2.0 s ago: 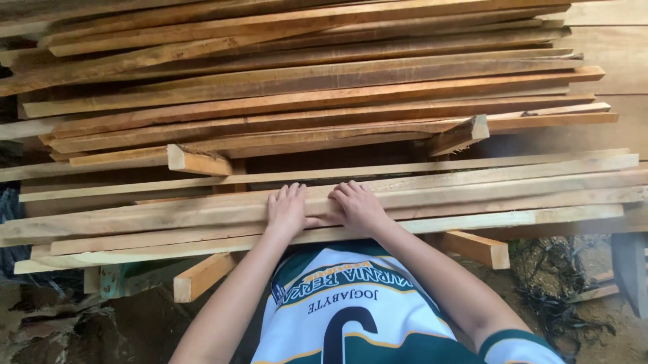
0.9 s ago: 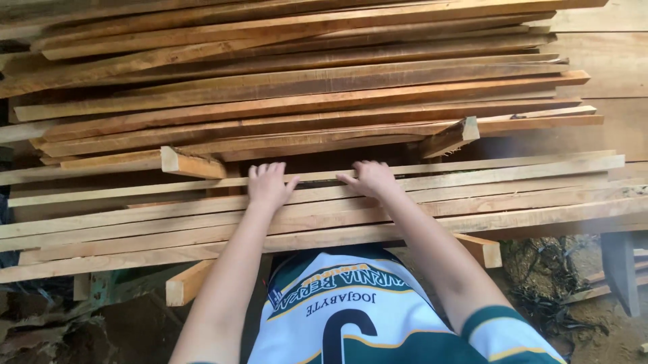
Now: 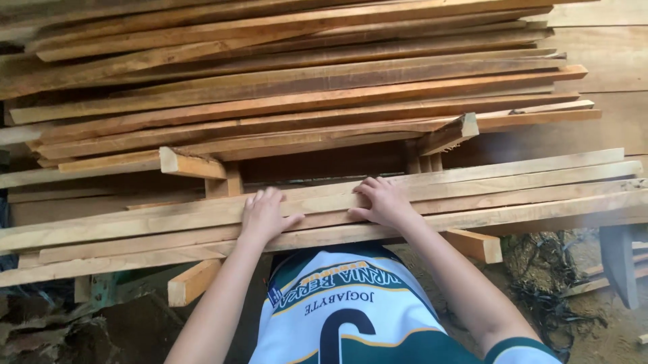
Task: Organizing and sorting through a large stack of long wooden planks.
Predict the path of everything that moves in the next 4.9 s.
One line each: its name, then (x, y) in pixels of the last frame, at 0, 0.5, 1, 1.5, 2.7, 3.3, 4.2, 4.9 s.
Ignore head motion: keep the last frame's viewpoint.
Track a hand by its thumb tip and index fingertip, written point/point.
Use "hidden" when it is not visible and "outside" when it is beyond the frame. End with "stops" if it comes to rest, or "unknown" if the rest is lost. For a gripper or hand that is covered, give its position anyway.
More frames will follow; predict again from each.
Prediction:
left hand: (301, 218)/(283, 202) (310, 226)/(290, 191) (311, 226)/(290, 192) (313, 226)/(290, 191) (309, 226)/(289, 190) (310, 226)/(290, 191) (317, 225)/(291, 186) (313, 222)/(293, 187)
right hand: (352, 213)/(357, 194) (353, 211)/(356, 196) (344, 213)/(344, 196) (339, 208)/(341, 196) (337, 217)/(341, 200) (327, 216)/(330, 197) (317, 186)/(338, 188) (315, 194)/(334, 190)

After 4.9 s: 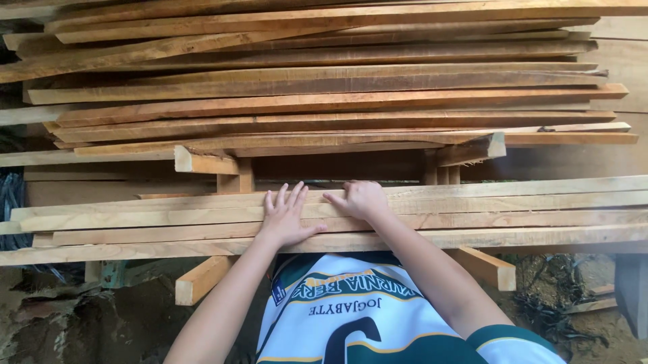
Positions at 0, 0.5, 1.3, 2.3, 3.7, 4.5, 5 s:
long tan wooden plank: (332, 243) (333, 239) (336, 188) (332, 194) stops
left hand: (324, 228)/(305, 189) (315, 257)/(316, 221) (308, 201)/(300, 189) (318, 213)/(306, 190) (322, 211)/(311, 195) (322, 213)/(309, 190) (322, 212)/(309, 186)
right hand: (327, 199)/(346, 195) (349, 239)/(356, 218) (348, 203)/(354, 186) (342, 198)/(347, 187) (327, 205)/(341, 183) (326, 205)/(334, 188) (324, 202)/(336, 191)

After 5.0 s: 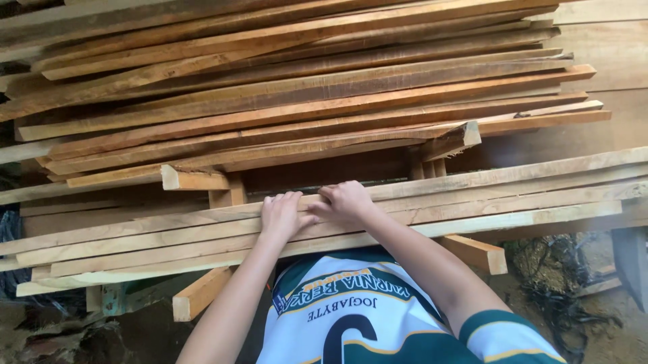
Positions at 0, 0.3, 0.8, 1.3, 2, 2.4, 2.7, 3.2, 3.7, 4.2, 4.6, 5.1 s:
long tan wooden plank: (324, 201) (326, 201) (327, 200) (322, 197) (316, 197) (315, 198) (316, 200) (313, 192) (309, 194) (306, 194) (308, 193) (319, 196)
left hand: (315, 220)/(300, 196) (322, 224)/(303, 192) (325, 223)/(302, 192) (325, 227)/(302, 195) (323, 228)/(305, 198) (323, 227)/(305, 198) (323, 226)/(305, 197) (324, 246)/(323, 208) (324, 244)/(319, 205) (323, 243)/(318, 204) (316, 244)/(317, 204) (317, 247)/(321, 207)
right hand: (314, 210)/(326, 198) (305, 192)/(335, 200) (308, 190)/(337, 198) (319, 212)/(327, 180) (300, 182)/(330, 195) (306, 188)/(330, 194) (312, 181)/(331, 188) (309, 180)/(336, 188) (308, 180)/(334, 188) (318, 193)/(320, 179) (347, 245)/(338, 192) (331, 213)/(343, 182)

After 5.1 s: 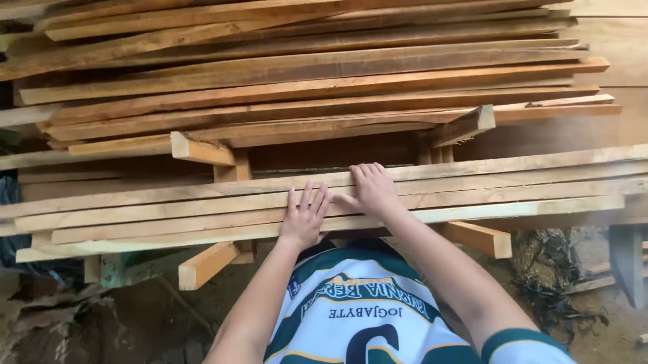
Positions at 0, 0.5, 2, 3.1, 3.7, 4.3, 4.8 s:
long tan wooden plank: (327, 181) (327, 181) (337, 186) (329, 185) (339, 165) stops
pale yellow wooden plank: (331, 194) (331, 194) (331, 194) (334, 200) (341, 180) stops
bundle of light wooden planks: (335, 209) (335, 209) (335, 209) (337, 214) (342, 193) stops
left hand: (322, 233)/(329, 193) (325, 233)/(329, 195) (321, 229)/(314, 211) (270, 225)/(283, 225) (267, 200)/(274, 198) (325, 206)/(303, 174) (316, 215)/(309, 169)
right hand: (339, 199)/(352, 168) (319, 169)/(339, 175) (393, 218)/(390, 211) (406, 216)/(394, 222) (405, 191)/(393, 194) (377, 212)/(394, 185) (360, 214)/(376, 166)

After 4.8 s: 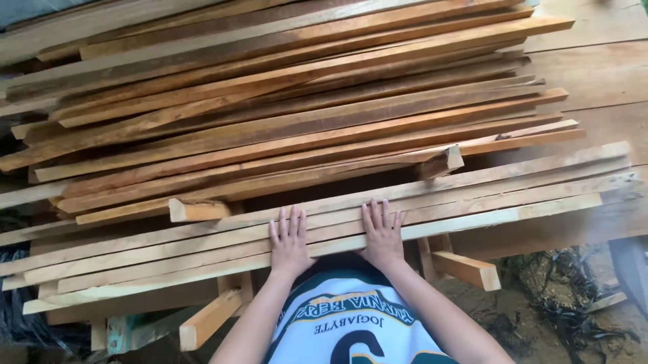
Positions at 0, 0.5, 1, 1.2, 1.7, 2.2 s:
long tan wooden plank: (326, 205) (334, 201) (311, 208) (315, 207) stops
pale yellow wooden plank: (330, 217) (338, 215) (316, 223) (320, 222) stops
bundle of light wooden planks: (333, 232) (341, 229) (320, 236) (324, 236) stops
left hand: (313, 256)/(302, 214) (321, 256)/(310, 205) (419, 231)/(378, 197) (420, 231)/(379, 196) (425, 232)/(381, 198) (426, 233)/(381, 199)
right hand: (355, 251)/(364, 205) (357, 248)/(376, 201) (473, 211)/(494, 184) (484, 222)/(502, 191) stops

